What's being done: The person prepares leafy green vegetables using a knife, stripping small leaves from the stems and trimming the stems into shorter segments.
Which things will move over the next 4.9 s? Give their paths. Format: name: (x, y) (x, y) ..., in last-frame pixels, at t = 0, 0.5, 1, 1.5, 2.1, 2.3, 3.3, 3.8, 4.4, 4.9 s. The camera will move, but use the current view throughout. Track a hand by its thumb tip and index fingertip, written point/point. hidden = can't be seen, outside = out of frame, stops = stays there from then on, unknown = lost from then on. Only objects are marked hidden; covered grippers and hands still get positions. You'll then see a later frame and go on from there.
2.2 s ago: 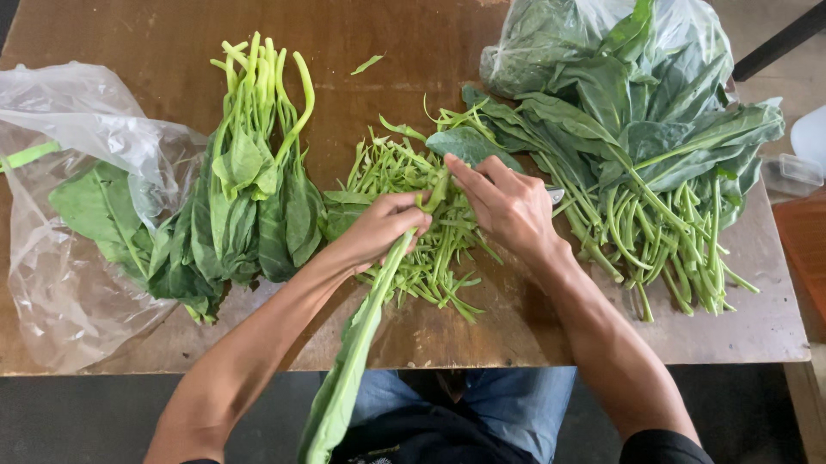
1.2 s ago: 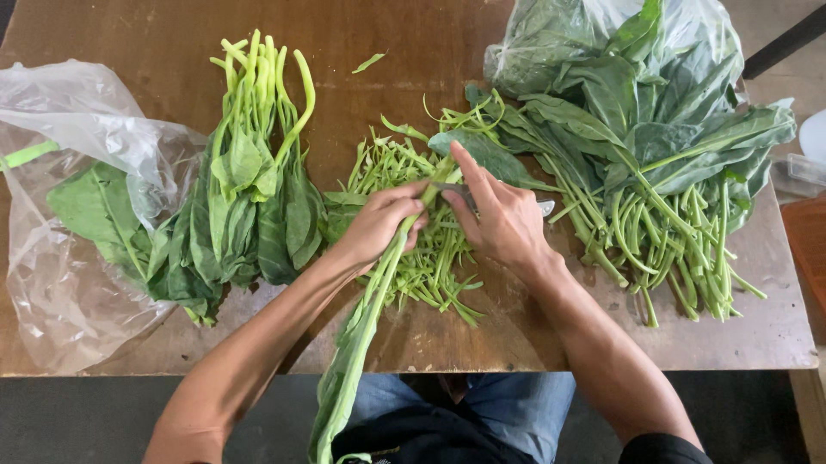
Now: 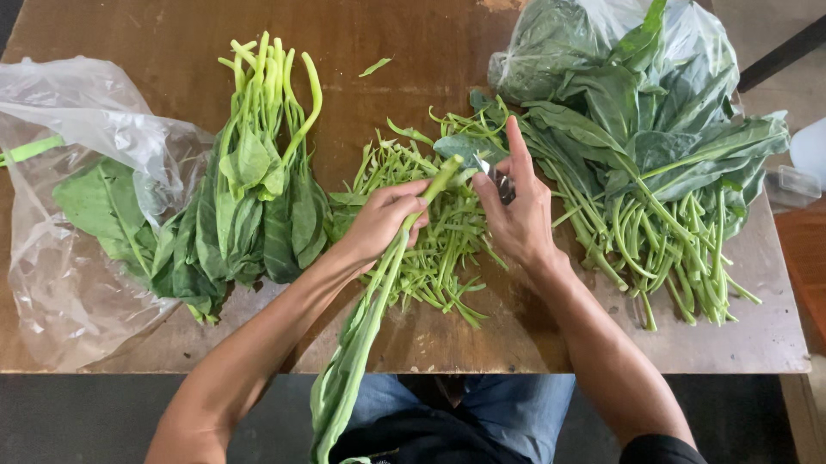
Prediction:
leafy green vegetable stalk: (378, 286) (389, 284) (388, 285) (390, 281) (387, 279) (383, 274) (371, 263) (383, 270) (397, 266) (372, 266)
small metal paring knife: (498, 180) (465, 200) (474, 190) (464, 198) (472, 191) (475, 190) (468, 207) (439, 241) (436, 245) (534, 178)
single green leaf with long stem: hidden hidden hidden hidden hidden hidden hidden hidden (486, 333) (517, 261)
left hand: (420, 202)/(439, 181) (423, 207)/(434, 185) (423, 210)/(440, 189) (424, 209)/(441, 198) (422, 209)/(438, 192) (421, 208)/(439, 193) (396, 168)/(420, 163) (398, 179)/(419, 166) (410, 180)/(422, 168) (404, 178)/(417, 177)
right hand: (481, 176)/(521, 118) (450, 207)/(466, 144) (462, 193)/(461, 148) (447, 203)/(464, 147) (453, 196)/(457, 148) (455, 193)/(456, 150) (446, 203)/(464, 152) (411, 253)/(435, 213) (420, 249)/(428, 241) (503, 173)/(497, 167)

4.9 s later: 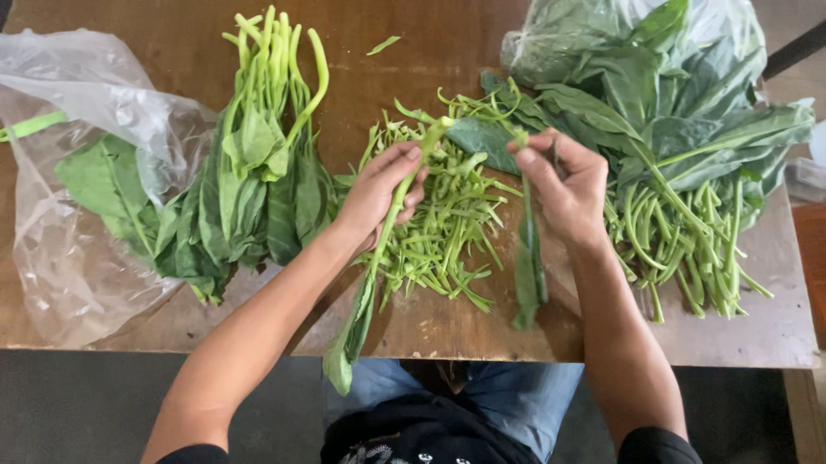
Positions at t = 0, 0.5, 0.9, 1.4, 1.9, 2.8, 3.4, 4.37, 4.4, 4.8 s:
leafy green vegetable stalk: (379, 245) (385, 223) (387, 229) (402, 241) (406, 249) (406, 254) (411, 245) (412, 252) (412, 252) (406, 256)
small metal paring knife: (554, 159) (749, 144) (676, 146) (474, 200) (436, 257) (445, 232) (450, 237) (458, 217) (458, 216) (459, 224)
single green leaf with long stem: (529, 245) (621, 84) (583, 135) (582, 142) stops
left hand: (415, 154)/(429, 154) (394, 140)/(408, 130) (396, 144)/(411, 136) (413, 154)/(430, 135) (416, 161)/(432, 139) (423, 167)/(433, 144) (417, 165)/(428, 140) (423, 172)/(438, 147) stops
right hand: (521, 152)/(515, 145) (730, 124)/(741, 133) (640, 152)/(667, 169) (458, 206)/(456, 153) (418, 274)/(405, 198) (423, 238)/(417, 200) (427, 245)/(421, 188) (433, 217)/(428, 191) (434, 217)/(429, 191) (433, 227)/(432, 191)

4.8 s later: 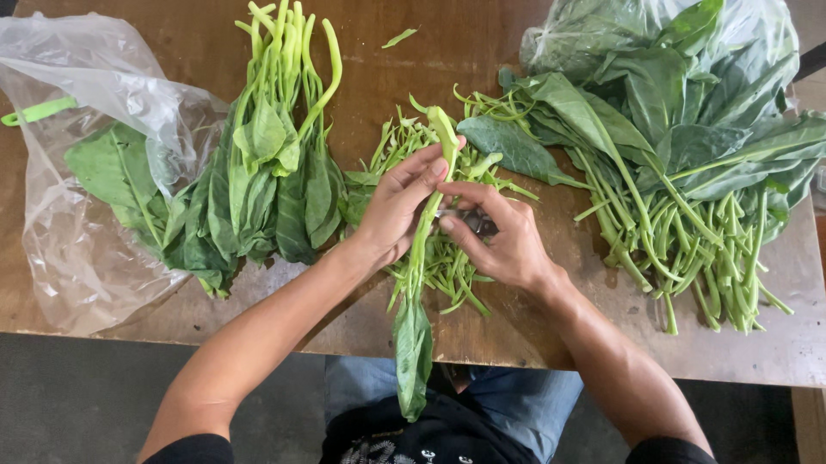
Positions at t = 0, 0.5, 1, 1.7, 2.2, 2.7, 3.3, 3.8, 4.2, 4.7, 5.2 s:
leafy green vegetable stalk: (418, 251) (418, 252) (410, 253) (405, 250) (397, 251) (396, 245) (383, 243) (371, 233) (359, 234) (344, 233) (341, 230)
small metal paring knife: (474, 220) (479, 209) (486, 203) (498, 188) (508, 187) (505, 189) (537, 177) (498, 195) (507, 191) (512, 189) (517, 184)
left hand: (440, 166)/(457, 143) (440, 163)/(462, 144) (443, 169)/(466, 152) (448, 175)/(469, 156) (453, 178)/(468, 147) (452, 175)/(468, 142) (458, 185)/(473, 129) (450, 187)/(470, 140) (452, 191)/(470, 147) (450, 192)/(475, 151) (449, 193)/(472, 156)
right hand: (446, 222)/(447, 186) (453, 205)/(450, 182) (458, 208)/(484, 143) (474, 188)/(485, 152) (482, 180)/(485, 162) (482, 173)/(483, 161) (550, 133)/(545, 124) (474, 202)/(502, 119) (481, 200)/(489, 136) (482, 194)/(487, 137) (488, 187)/(486, 144)

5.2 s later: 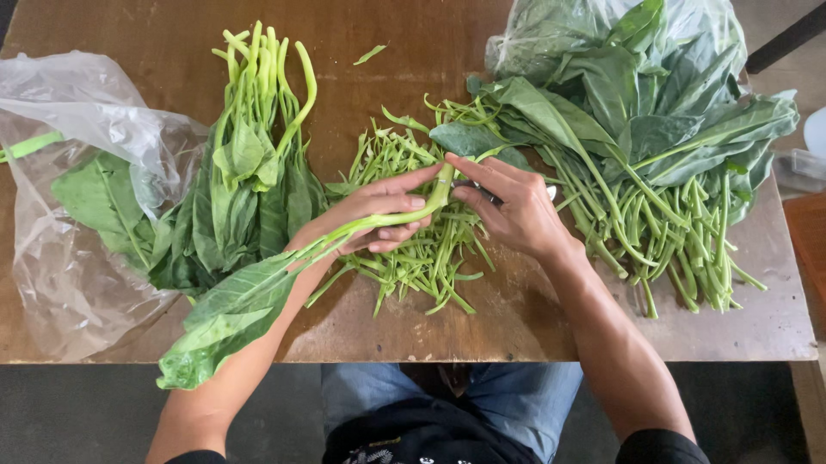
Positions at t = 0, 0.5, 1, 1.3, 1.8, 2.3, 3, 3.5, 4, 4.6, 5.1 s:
leafy green vegetable stalk: (320, 246) (323, 245) (391, 266) (401, 254) (390, 243) (391, 244) (390, 245) (393, 244) stops
small metal paring knife: (484, 189) (492, 182) (499, 182) (520, 167) (429, 234) (429, 236) (440, 225) (453, 221) (479, 191) (446, 226) (452, 216)
left hand: (420, 203)/(441, 167) (420, 204)/(447, 168) (429, 193)/(451, 193) (428, 193)/(459, 194) (403, 170)/(435, 166) (400, 181)/(429, 172) (408, 181)/(441, 174) (413, 183)/(442, 174) (409, 186)/(438, 177) stops
right hand: (457, 194)/(451, 154) (469, 172)/(461, 140) (465, 174)/(464, 157) (493, 151)/(491, 134) (411, 244)/(415, 175) (408, 247)/(410, 183) (418, 229)/(415, 181) (426, 219)/(416, 186) (454, 187)/(453, 155) (423, 236)/(426, 170) (428, 218)/(427, 170)

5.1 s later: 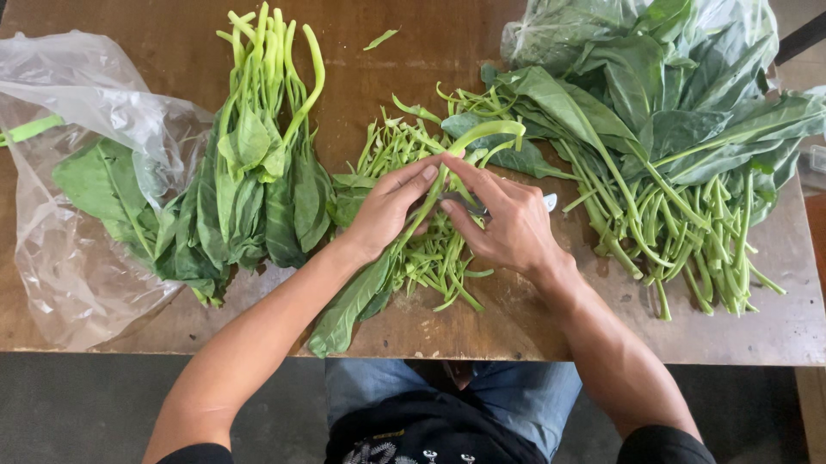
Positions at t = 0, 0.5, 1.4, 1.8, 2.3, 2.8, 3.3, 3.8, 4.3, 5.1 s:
leafy green vegetable stalk: (410, 228) (414, 230) (422, 229) (425, 229) (432, 230) (424, 237) (424, 231) (443, 231) (452, 234) (455, 239)
small metal paring knife: (472, 204) (486, 194) (493, 182) (501, 181) (501, 173) (517, 186) (543, 176) (490, 180) (492, 183) (497, 169)
left hand: (430, 171)/(451, 160) (433, 175)/(452, 162) (439, 177)/(460, 156) (445, 182)/(459, 155) (444, 176)/(463, 155) (447, 177)/(467, 168) (437, 163)/(454, 153) (448, 177)/(455, 142) (456, 190)/(458, 145) (461, 197)/(463, 153)
right hand: (446, 205)/(448, 153) (457, 192)/(460, 144) (464, 181)/(481, 117) (467, 175)/(458, 142) (473, 167)/(463, 138) (506, 157)/(488, 133) (541, 130)/(532, 104) (469, 183)/(521, 92) (471, 189)/(504, 98) (474, 176)/(497, 101)

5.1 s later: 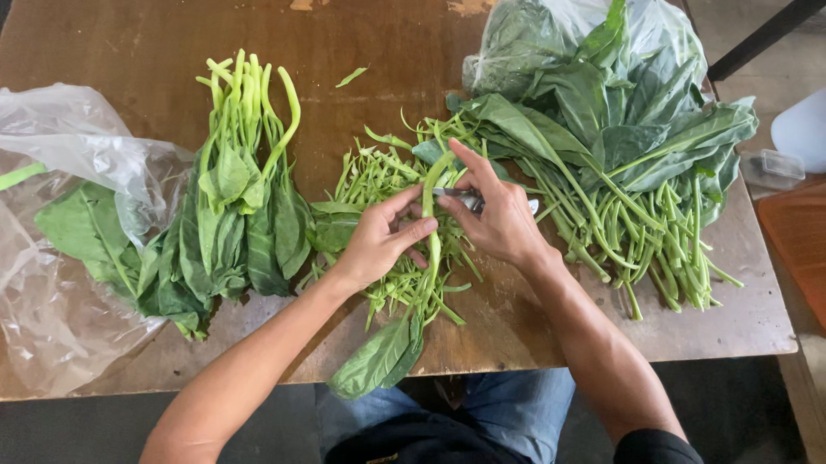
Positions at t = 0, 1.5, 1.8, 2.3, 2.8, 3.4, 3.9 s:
leafy green vegetable stalk: (432, 264) (441, 270) (438, 267) (426, 263) (403, 252) (373, 264) (375, 269)
small metal paring knife: (465, 197) (487, 197) (497, 175) (473, 195) (436, 234) (407, 256) (416, 255)
left hand: (434, 224)/(434, 185) (435, 224)/(441, 189) (433, 222)/(440, 188) (421, 212)/(430, 184) (386, 186)/(404, 174) (381, 186)/(406, 186) (386, 191)/(409, 184)
right hand: (445, 205)/(459, 137) (460, 175)/(456, 145) (486, 163)/(493, 131) (442, 197)/(464, 142) (407, 241)/(417, 242) (396, 270)/(386, 198) (400, 271)/(391, 201)

